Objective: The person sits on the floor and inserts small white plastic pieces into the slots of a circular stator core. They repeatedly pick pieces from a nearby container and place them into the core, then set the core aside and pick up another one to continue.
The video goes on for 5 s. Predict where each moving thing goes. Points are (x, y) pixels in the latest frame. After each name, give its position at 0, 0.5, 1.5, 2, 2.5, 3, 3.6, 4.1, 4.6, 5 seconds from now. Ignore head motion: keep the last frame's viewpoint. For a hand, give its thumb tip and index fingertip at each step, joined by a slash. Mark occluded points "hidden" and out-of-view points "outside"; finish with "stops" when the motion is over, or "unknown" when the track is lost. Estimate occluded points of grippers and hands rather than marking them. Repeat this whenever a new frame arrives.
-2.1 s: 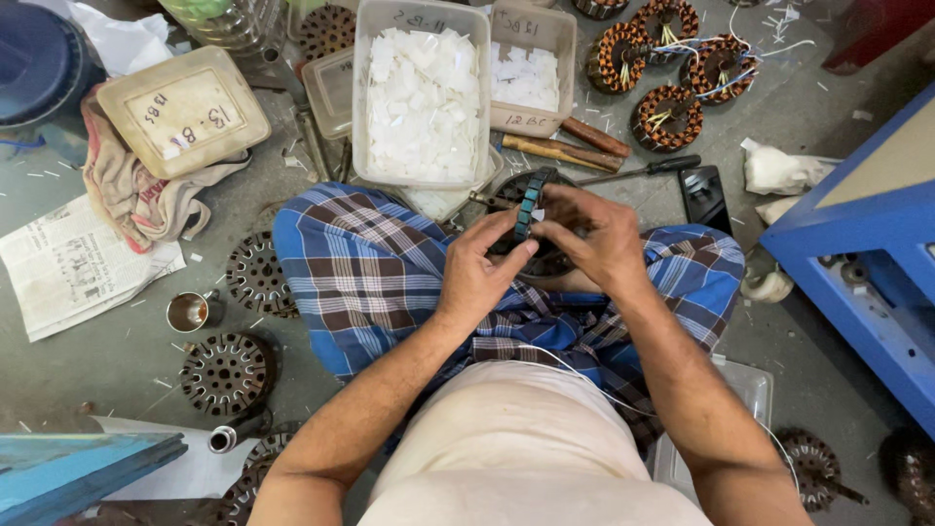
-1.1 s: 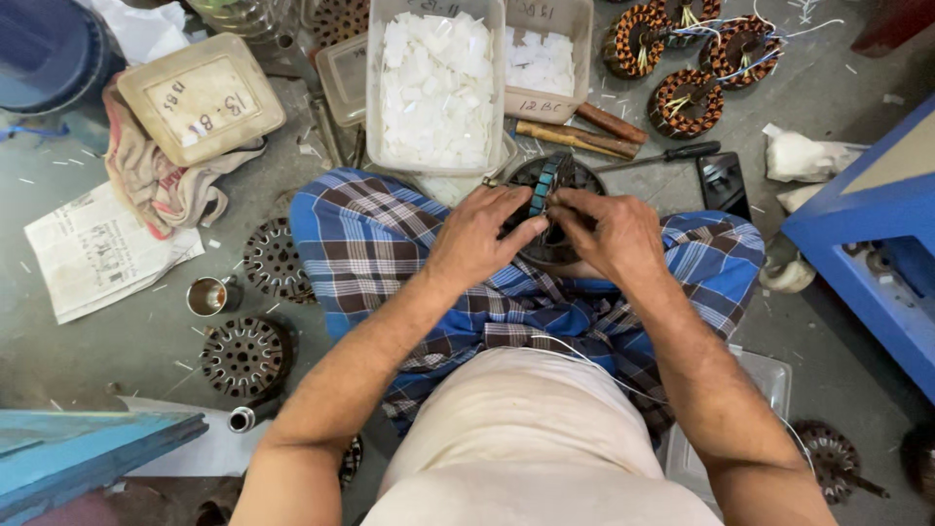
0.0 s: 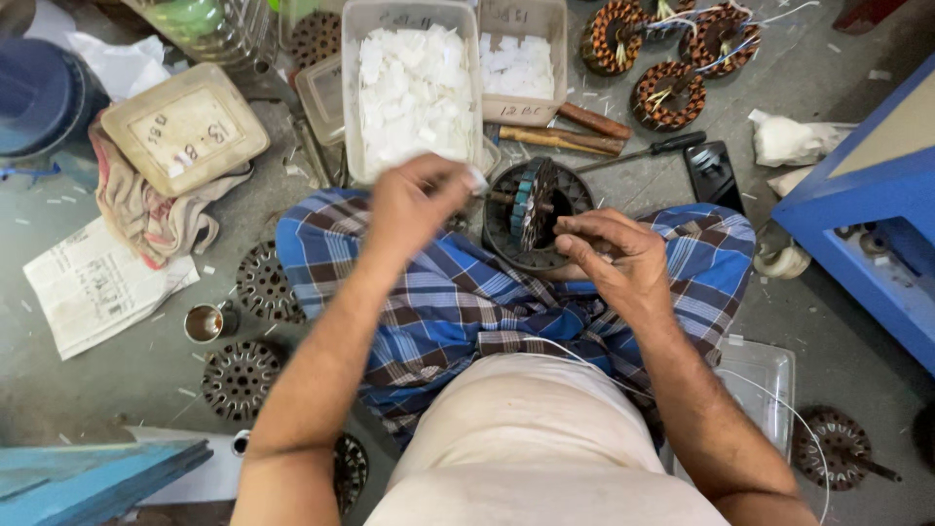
small white plastic piece: (476, 180) (539, 259) (534, 210) (531, 205) (524, 217) hidden hidden hidden hidden hidden
left hand: (469, 180)/(472, 171) (529, 271)/(525, 236) (529, 229)/(521, 199) (524, 241)/(515, 204) (522, 233)/(518, 203) (524, 230)/(507, 195) (528, 223)/(510, 188) (533, 236)/(520, 206) (439, 168)/(434, 144) (439, 143)/(440, 137)
right hand: (561, 246)/(560, 225) (547, 262)/(549, 258) (543, 204)/(549, 190) (537, 215)/(542, 185) (535, 211)/(538, 196) (539, 220)/(534, 201) (539, 212)/(544, 195) (550, 214)/(555, 195) (567, 222)/(572, 203) (582, 229)/(585, 211)

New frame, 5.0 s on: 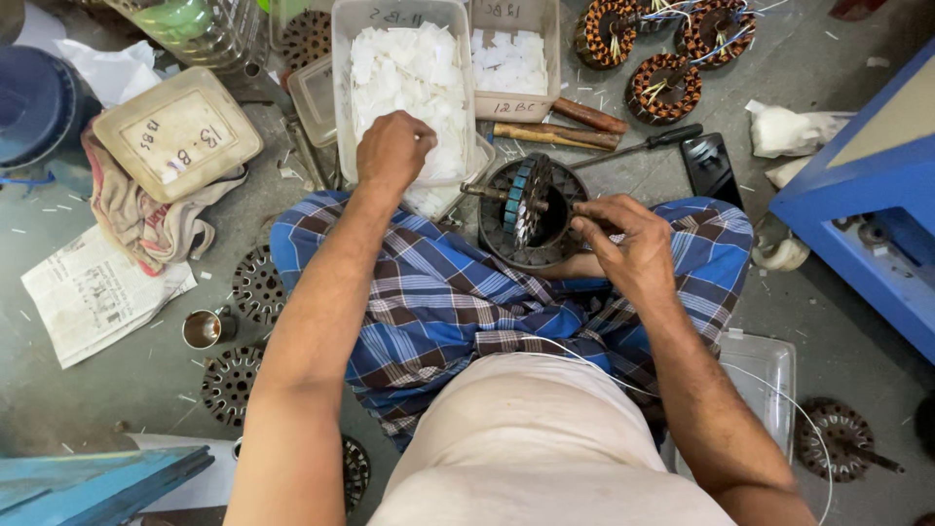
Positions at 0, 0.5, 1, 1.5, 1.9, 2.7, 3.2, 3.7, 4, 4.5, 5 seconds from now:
small white plastic piece: hidden (512, 234) (496, 240) (545, 277) (528, 284) (522, 207) (519, 208) hidden hidden hidden hidden
left hand: (433, 141)/(433, 135) (506, 252)/(508, 232) (491, 247)/(493, 237) (536, 285)/(537, 278) (523, 279)/(518, 275) (510, 230)/(506, 194) (511, 231)/(509, 197) (512, 230)/(501, 191) (513, 225)/(503, 187) (515, 246)/(511, 205) (415, 144)/(419, 135)
right hand: (577, 224)/(579, 205) (547, 245)/(555, 223) (704, 253)/(733, 241) (553, 283)/(552, 273) (537, 301)/(536, 273) (530, 200)/(535, 187) (527, 202)/(533, 192) (527, 214)/(530, 198) (531, 212)/(536, 194) (538, 214)/(545, 199) (556, 228)/(562, 206)

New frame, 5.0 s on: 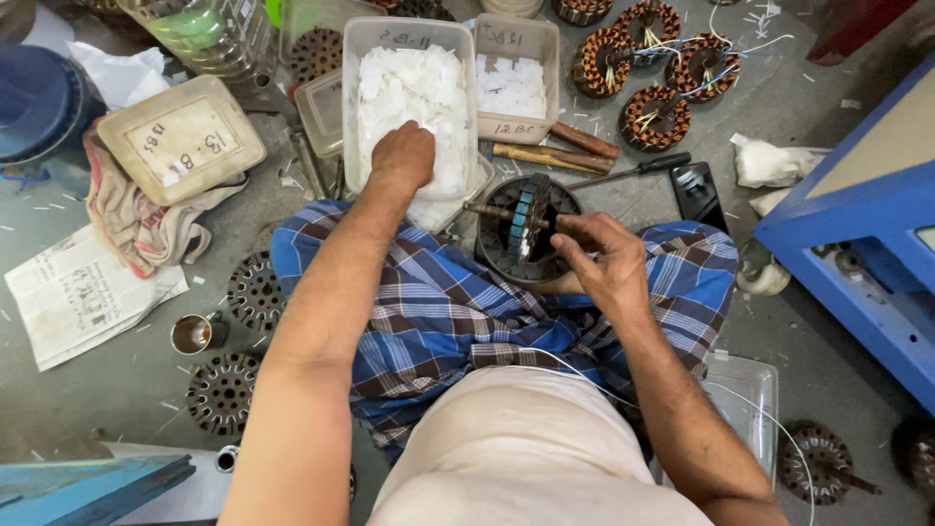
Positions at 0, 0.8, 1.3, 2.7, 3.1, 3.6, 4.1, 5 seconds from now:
small white plastic piece: hidden (511, 223) (531, 275) (523, 221) (525, 218) hidden hidden hidden
left hand: (420, 158)/(424, 150) (504, 235)/(502, 231) (527, 282)/(527, 272) (515, 245)/(510, 218) (517, 244)/(515, 219) (517, 244)/(507, 216) (528, 232)/(515, 196) (416, 177)/(422, 171)
right hand: (557, 241)/(563, 220) (546, 259)/(547, 241) (540, 284)/(541, 276) (534, 223)/(536, 209) (535, 228)/(537, 216) (531, 232)/(534, 217) (539, 232)/(543, 217) (581, 251)/(586, 240)

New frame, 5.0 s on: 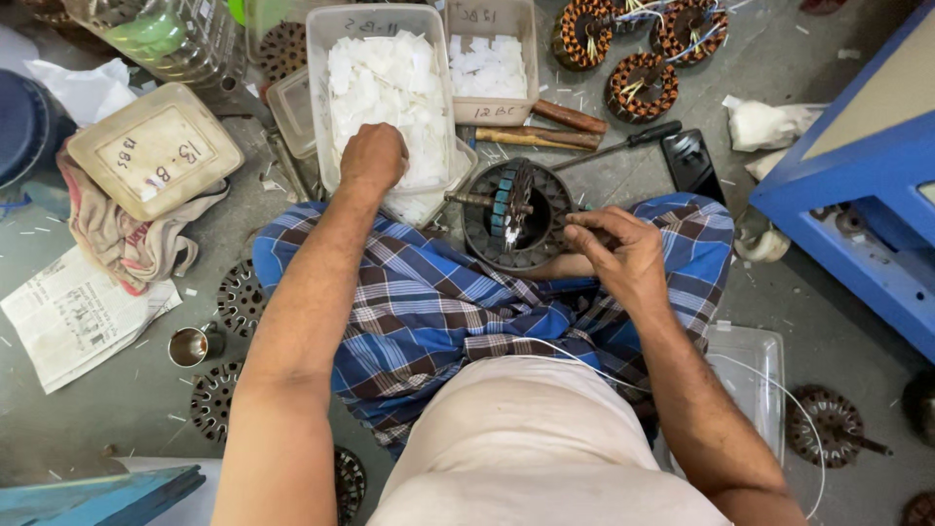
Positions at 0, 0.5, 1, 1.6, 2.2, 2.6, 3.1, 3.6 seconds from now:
small white plastic piece: hidden hidden (517, 255) (515, 266) (508, 204) (507, 205) (507, 214) hidden
left hand: (397, 164)/(403, 157) (410, 128)/(400, 114) (508, 266)/(505, 226) (505, 265)/(500, 260) (495, 228)/(491, 200) (495, 228)/(493, 202) (499, 229)/(493, 203) (507, 220)/(492, 190)
right hand: (569, 230)/(573, 218) (563, 237)/(567, 223) (527, 259)/(527, 251) (523, 278)/(521, 255) (518, 204)/(519, 190) (519, 211)/(522, 199) (514, 214)/(514, 198) (553, 204)/(553, 184)

